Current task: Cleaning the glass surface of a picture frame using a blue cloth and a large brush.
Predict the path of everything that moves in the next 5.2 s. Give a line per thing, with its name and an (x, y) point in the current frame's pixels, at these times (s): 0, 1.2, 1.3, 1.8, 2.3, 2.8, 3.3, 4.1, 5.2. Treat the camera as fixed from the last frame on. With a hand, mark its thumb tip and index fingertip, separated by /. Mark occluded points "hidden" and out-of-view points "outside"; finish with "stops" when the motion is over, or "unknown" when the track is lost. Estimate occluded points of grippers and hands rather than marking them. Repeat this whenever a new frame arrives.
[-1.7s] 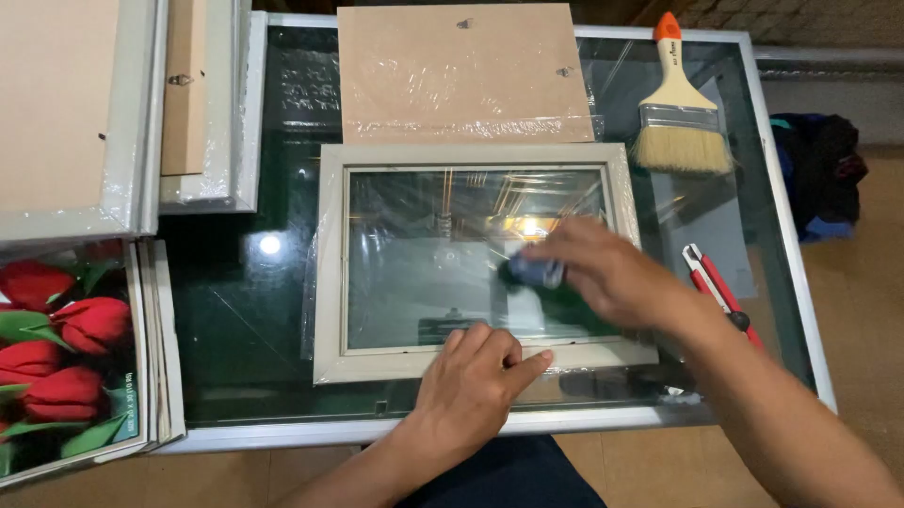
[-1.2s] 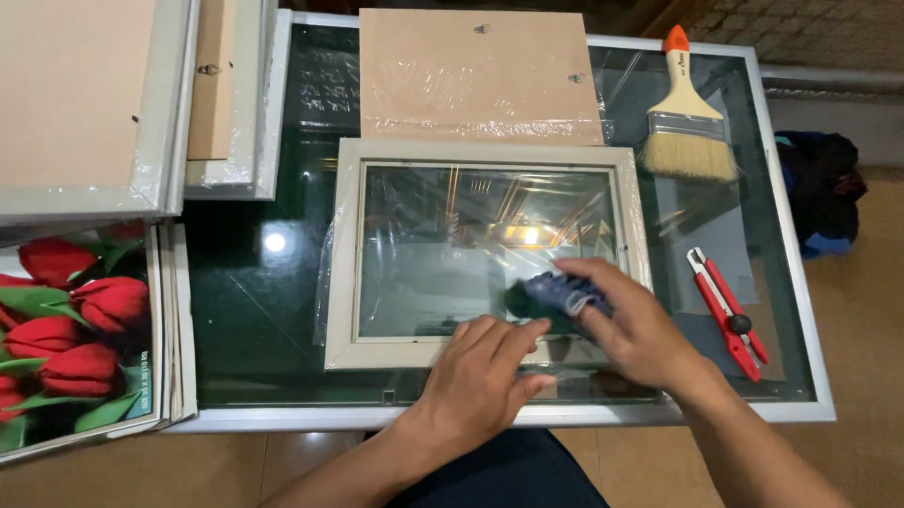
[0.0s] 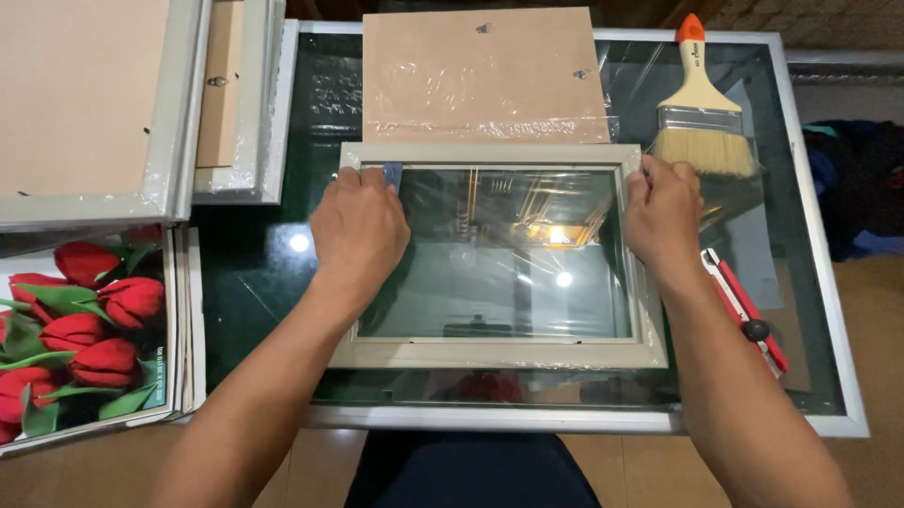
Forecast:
blue cloth: (388, 179) (611, 172) (610, 177) (621, 279) (590, 318) (399, 270) (564, 249) (484, 208) (352, 337)
left hand: (387, 193)/(373, 190) (593, 185)/(590, 171) (596, 184)/(594, 173) (605, 286)/(609, 275) (571, 308)/(588, 325) (393, 286)/(412, 254) (360, 208)/(333, 172) (342, 227)/(324, 195) (341, 227)/(329, 191)
right hand: (636, 176)/(639, 163) (628, 179)/(637, 152) (627, 179)/(639, 153) (627, 178)/(642, 154) (629, 178)/(634, 171) (637, 186)/(663, 151) (551, 246)/(570, 187) (481, 194)/(488, 175) (364, 343)/(347, 332)

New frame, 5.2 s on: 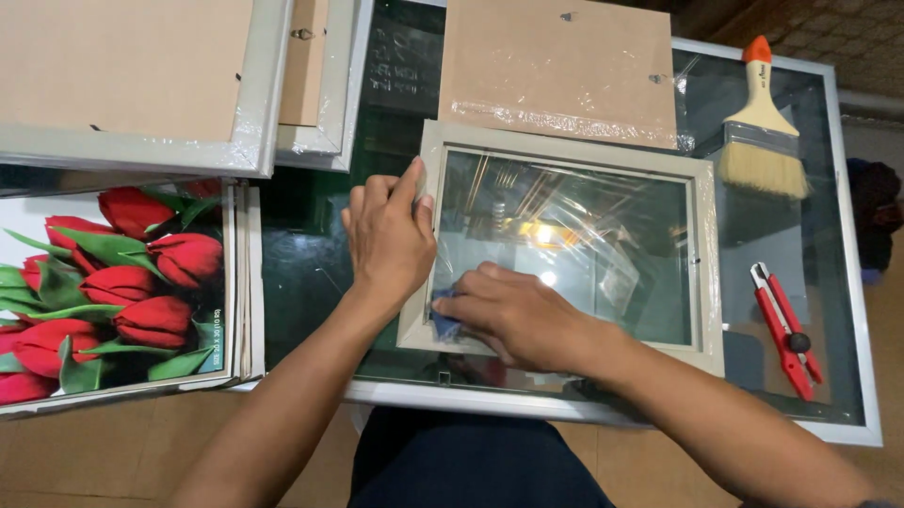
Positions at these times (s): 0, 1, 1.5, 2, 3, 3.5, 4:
blue cloth: (445, 316) (530, 179) (563, 179) (577, 252) (612, 320) (450, 157) (681, 192)
left hand: (427, 203)/(417, 165) (437, 207)/(421, 162) (439, 204)/(424, 160) (439, 205)/(425, 163) (440, 199)/(424, 158) (438, 206)/(425, 161) (446, 204)/(426, 162)
right hand: (458, 324)/(439, 311) (542, 185)/(527, 164) (581, 188)/(561, 165) (600, 257)/(574, 242) (635, 332)/(611, 314) (451, 191)/(460, 158) (693, 201)/(695, 181)

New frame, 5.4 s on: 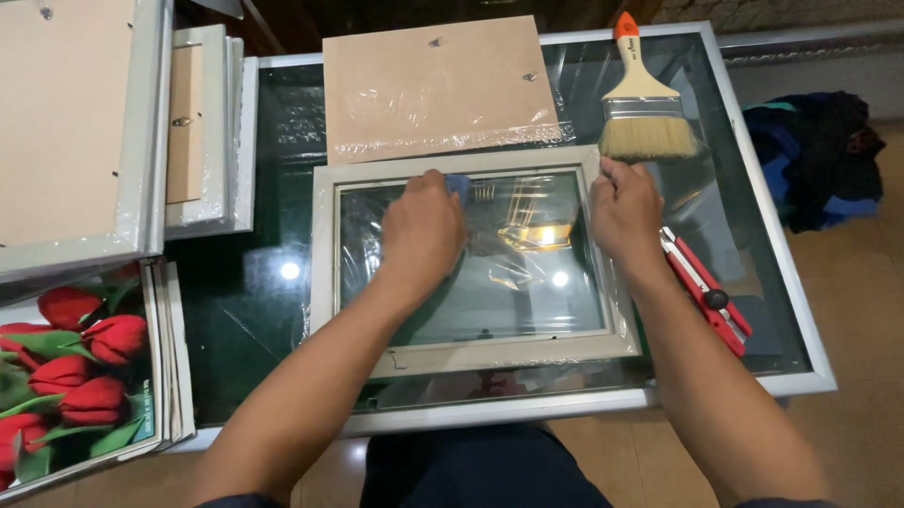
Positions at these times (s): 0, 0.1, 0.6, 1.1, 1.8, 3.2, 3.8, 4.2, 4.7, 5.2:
blue cloth: (456, 189) (485, 187) (560, 183) (568, 218) (550, 315) (426, 218) (462, 219) (563, 197) (476, 181) (343, 216)
left hand: (453, 199)/(437, 196) (477, 197)/(464, 195) (547, 192)/(536, 188) (563, 228)/(558, 210) (549, 309)/(560, 308) (402, 208)/(402, 192) (416, 204)/(443, 163) (340, 210)/(317, 177) (318, 237)/(306, 205) (315, 238)/(305, 210)
right hand: (604, 178)/(602, 164) (602, 178)/(599, 162) (586, 186)/(596, 165) (584, 187)/(594, 162) (584, 185)/(599, 161) (483, 206)/(487, 194) (478, 219)/(467, 199) (545, 195)/(572, 207) (476, 205)/(494, 195) (334, 217)/(338, 208)

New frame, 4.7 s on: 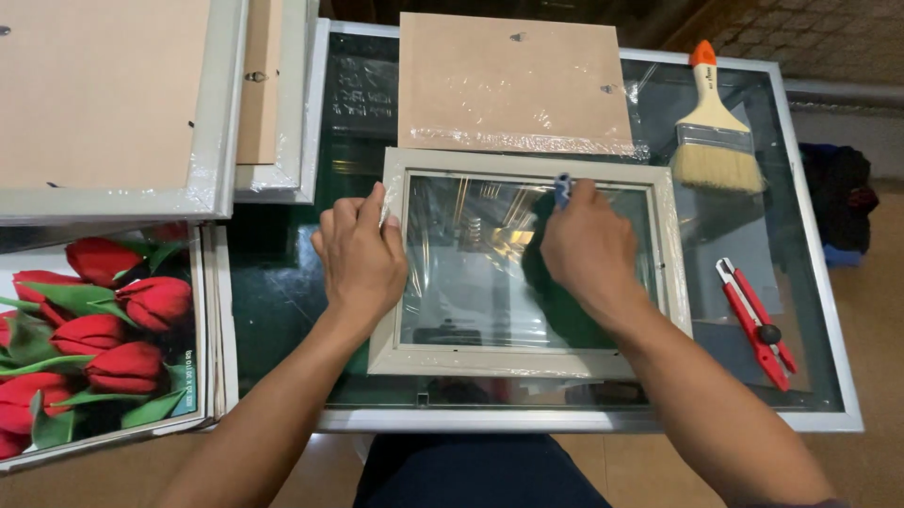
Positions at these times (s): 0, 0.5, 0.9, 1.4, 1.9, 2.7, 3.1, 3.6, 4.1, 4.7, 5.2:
blue cloth: (564, 190) (436, 207) (617, 214) (472, 227) (522, 237) (482, 266) (628, 263) (431, 260) (427, 327) (449, 195) (644, 199)
left hand: (391, 224)/(381, 188) (390, 225)/(380, 193) (388, 230)/(385, 186) (394, 234)/(373, 181) (448, 388)/(377, 275) (451, 390)/(377, 276) (449, 390)/(380, 276) (453, 390)/(381, 280) (451, 392)/(377, 279) (450, 388)/(386, 277) (445, 388)/(386, 279)
right hand: (562, 214)/(577, 207) (429, 207)/(429, 198) (615, 245)/(638, 233) (459, 230)/(458, 218) (528, 253)/(539, 251) (500, 293)/(506, 262) (615, 280)/(636, 243) (436, 275)/(417, 251) (463, 340)/(418, 313) (478, 209)/(467, 190) (650, 211)/(653, 219)

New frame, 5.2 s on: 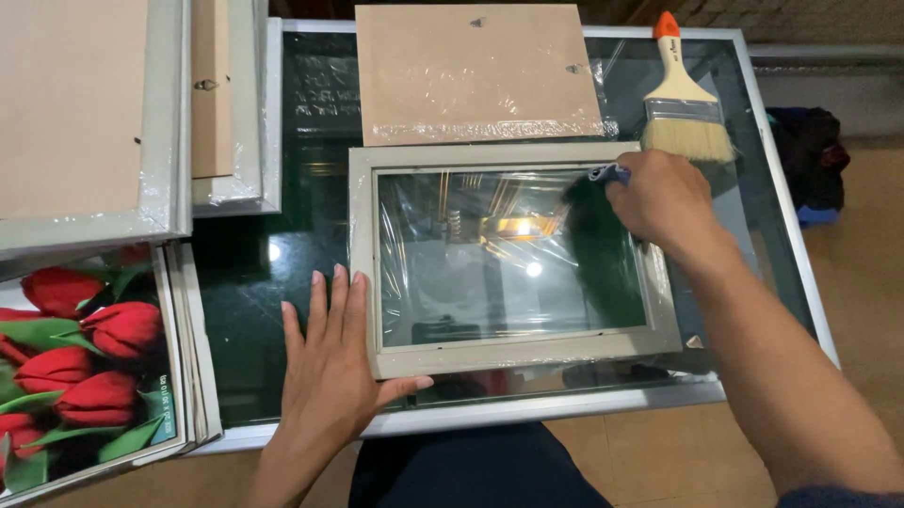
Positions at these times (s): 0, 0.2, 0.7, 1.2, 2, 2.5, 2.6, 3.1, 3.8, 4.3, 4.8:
blue cloth: (610, 175) (616, 260) (559, 317) (417, 302) (399, 302) (616, 280) (578, 275) (424, 236) (402, 264) (608, 234) (410, 229)
right hand: (617, 186)/(620, 194) (628, 270)/(626, 281) (580, 316)/(545, 302) (435, 292)/(398, 288) (416, 288)/(382, 291) (642, 288)/(601, 279) (602, 287)/(564, 274) (427, 235)/(401, 229) (420, 247)/(385, 252) (637, 231)/(594, 221) (440, 231)/(393, 219)

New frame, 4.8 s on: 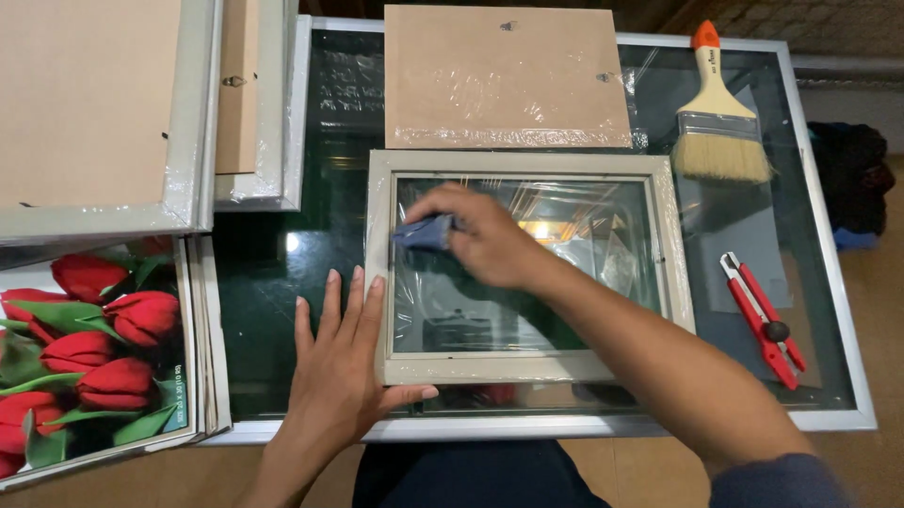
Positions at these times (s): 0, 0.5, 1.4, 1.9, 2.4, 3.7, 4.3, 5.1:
blue cloth: (425, 234) (499, 240) (446, 190) (405, 302) (644, 189) (463, 281) (410, 170) (513, 170)
left hand: (437, 392)/(377, 281) (437, 390)/(376, 277) (436, 390)/(377, 283) (436, 392)/(368, 281) (437, 390)/(362, 280) (431, 264)/(478, 274) (404, 181)/(391, 174) (507, 178)/(497, 176)
right hand: (456, 237)/(408, 223) (532, 235)/(486, 220) (467, 207)/(470, 197) (438, 304)/(400, 290) (645, 196)/(652, 196) (482, 243)/(515, 206) (652, 165)/(664, 149) (666, 173)/(659, 149)

